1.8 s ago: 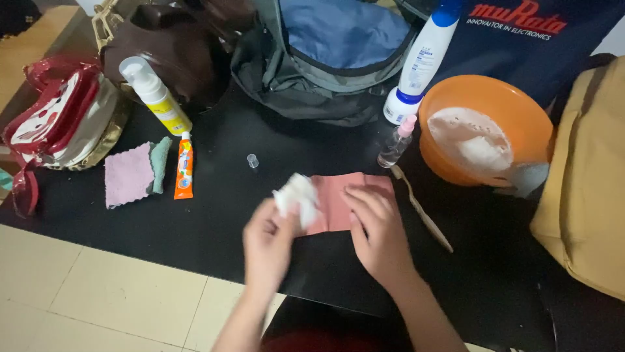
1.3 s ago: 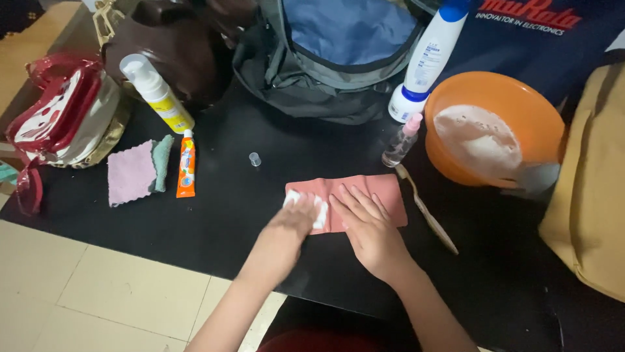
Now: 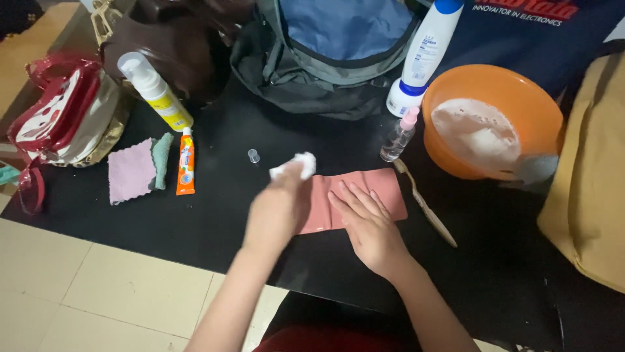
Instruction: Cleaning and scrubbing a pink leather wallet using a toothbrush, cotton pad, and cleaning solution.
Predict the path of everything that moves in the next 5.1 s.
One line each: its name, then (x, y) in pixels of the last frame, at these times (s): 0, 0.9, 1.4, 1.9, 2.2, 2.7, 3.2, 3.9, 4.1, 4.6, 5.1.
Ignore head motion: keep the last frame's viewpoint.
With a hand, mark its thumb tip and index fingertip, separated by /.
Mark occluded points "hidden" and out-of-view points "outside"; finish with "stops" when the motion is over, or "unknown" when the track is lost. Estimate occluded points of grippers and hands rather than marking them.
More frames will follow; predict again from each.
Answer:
pink leather wallet: (345, 200) (332, 215) (335, 219) (332, 210) stops
white cotton pad: (295, 168) (297, 181) (307, 240) (326, 196) (345, 256) (353, 180) (361, 228) (363, 207) (376, 203) (370, 260) (370, 247)
left hand: (302, 188)/(305, 162) (294, 203)/(302, 180) (292, 278)/(316, 236) (327, 219)/(334, 193) (330, 266)/(349, 272) (347, 206)/(364, 174) (335, 244)/(353, 230) (362, 248)/(348, 196) (342, 246)/(337, 211) (340, 248)/(335, 211) (350, 248)/(340, 207)
right hand: (348, 218)/(330, 197) (337, 235)/(326, 201) (347, 249)/(349, 195) (341, 239)/(368, 183) (341, 249)/(377, 183) (367, 250)/(382, 190) (366, 249)/(375, 194) (373, 219)/(375, 220) (374, 209)/(379, 214) (390, 273)/(367, 254) (384, 271)/(356, 256)

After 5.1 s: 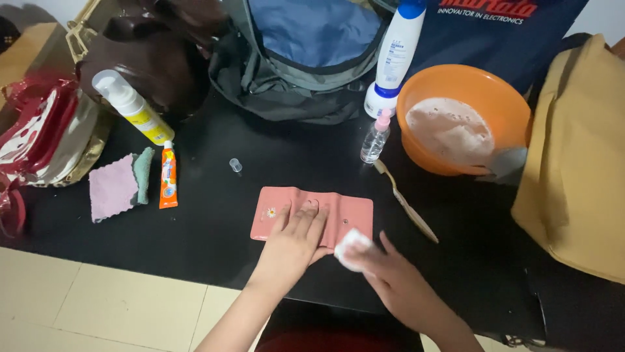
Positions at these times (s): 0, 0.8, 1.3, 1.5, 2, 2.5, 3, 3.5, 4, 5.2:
pink leather wallet: (312, 217) (305, 218) (306, 216) (304, 215) (304, 213) (303, 207) (303, 207) (302, 208) (303, 207) (308, 211)
white cotton pad: (353, 248) (362, 194) (346, 198) (341, 214) (347, 210) (344, 202) (339, 202) (340, 201) (334, 205) (338, 199)
left hand: (335, 251)/(322, 210) (323, 194)/(313, 193) (333, 245)/(318, 209) (332, 246)/(316, 208) (321, 246)/(317, 209) (312, 247)/(311, 209) (308, 243)/(317, 205) (312, 248)/(312, 210) (314, 249)/(312, 209) (278, 202)/(277, 200)
right hand: (367, 271)/(340, 258) (369, 212)/(354, 190) (353, 220)/(335, 203) (369, 246)/(332, 222) (375, 239)/(335, 219) (357, 227)/(335, 215) (351, 229)/(328, 212) (336, 213)/(327, 201) (333, 212)/(333, 205) (331, 201)/(338, 203)

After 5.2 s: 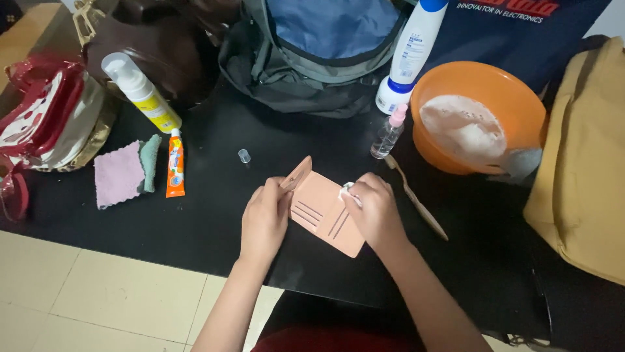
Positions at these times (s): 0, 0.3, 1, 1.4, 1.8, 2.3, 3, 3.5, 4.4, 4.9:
white cotton pad: (349, 194) (325, 228) (315, 198) (330, 178) (310, 183) (334, 175) (336, 156) (309, 176) (289, 205) (333, 166)
left hand: (289, 194)/(289, 192) (287, 194)/(283, 187) (281, 189)/(283, 168) (283, 189)/(283, 165) (280, 188)/(280, 162) (281, 189)/(280, 162) (268, 184)/(270, 157) (267, 184)/(269, 158) (268, 186)/(268, 160) (288, 193)/(272, 159)
right hand: (341, 196)/(348, 197) (320, 234)/(321, 238) (314, 228)/(302, 216) (328, 192)/(323, 189) (316, 197)/(306, 188) (335, 187)/(326, 183) (345, 154)/(351, 150) (298, 199)/(303, 205) (290, 220)/(293, 229) (355, 159)/(349, 151)

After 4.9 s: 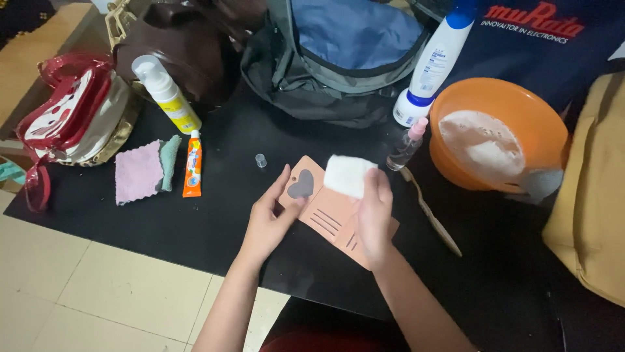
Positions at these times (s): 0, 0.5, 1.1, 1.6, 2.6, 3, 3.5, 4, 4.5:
white cotton pad: (350, 176) (294, 197) (328, 155) (309, 203) (307, 164) (326, 177) (336, 160) (296, 196) (344, 180)
left hand: (305, 201)/(290, 166) (309, 221)/(273, 163) (309, 210)/(300, 180) (309, 213)/(298, 184) (309, 212)/(298, 172) (310, 214)/(294, 171) (314, 216)/(294, 168) (311, 220)/(275, 166) (312, 212)/(300, 166)
right hand: (373, 170)/(366, 162) (301, 211)/(276, 205) (336, 169)/(333, 151) (315, 219)/(296, 213) (309, 180)/(296, 164) (329, 192)/(318, 185) (344, 176)/(335, 160) (304, 213)/(279, 207) (354, 195)/(340, 189)

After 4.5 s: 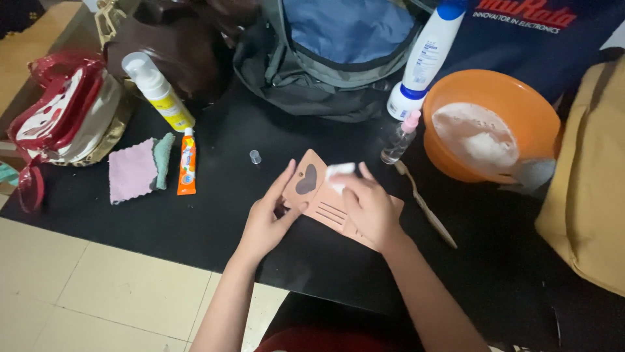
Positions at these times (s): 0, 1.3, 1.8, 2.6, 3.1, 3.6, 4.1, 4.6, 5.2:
pink leather wallet: (339, 201) (330, 209) (335, 208) (336, 210) (336, 210) (339, 209) (333, 197) (316, 162) (345, 212)
white cotton pad: (339, 175) (354, 208) (318, 216) (367, 229) (387, 228) (360, 268) (377, 263) (439, 247) (409, 229)
left hand: (308, 207)/(294, 162) (295, 204)/(309, 189) (314, 213)/(315, 186) (333, 229)/(312, 189) (333, 229)/(311, 189) (333, 231)/(312, 189) (314, 209)/(307, 174) (300, 175)/(353, 171) (357, 259)/(359, 264)
right hand: (349, 190)/(336, 184) (366, 223)/(347, 217) (333, 212)/(314, 222) (390, 248)/(356, 236) (403, 251)/(379, 228) (375, 285)/(350, 271) (396, 285)/(378, 254) (452, 252)/(450, 236) (422, 256)/(415, 228)

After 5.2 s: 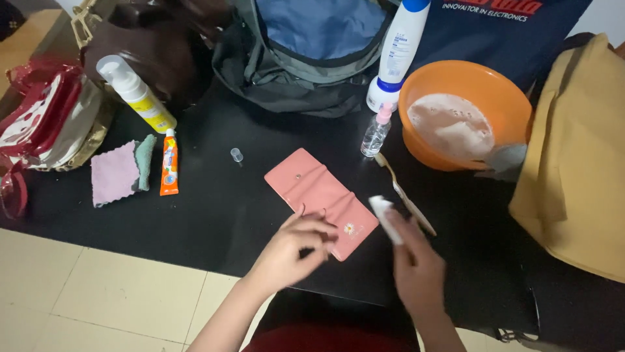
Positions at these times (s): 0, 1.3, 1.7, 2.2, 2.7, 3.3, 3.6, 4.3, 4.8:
pink leather wallet: (321, 203) (312, 196) (308, 200) (312, 203) (319, 204) (297, 201) (289, 201) stops
white cotton pad: (385, 217) (305, 233) (310, 161) (293, 188) (334, 179) (330, 145) (329, 195) (341, 238) (399, 164)
left hand: (334, 248)/(336, 253) (318, 234)/(289, 181) (327, 238)/(271, 188) (327, 236)/(273, 191) (290, 233)/(268, 185) (287, 236)/(280, 203) (274, 232)/(266, 215) (335, 247)/(324, 248) (294, 236)/(294, 238)
right hand: (399, 243)/(390, 216) (318, 228)/(300, 226) (312, 178)/(295, 170) (304, 207)/(284, 206) (351, 170)/(338, 167) (348, 159)/(334, 140) (338, 215)/(316, 206) (360, 223)/(349, 205) (492, 145)/(494, 141)

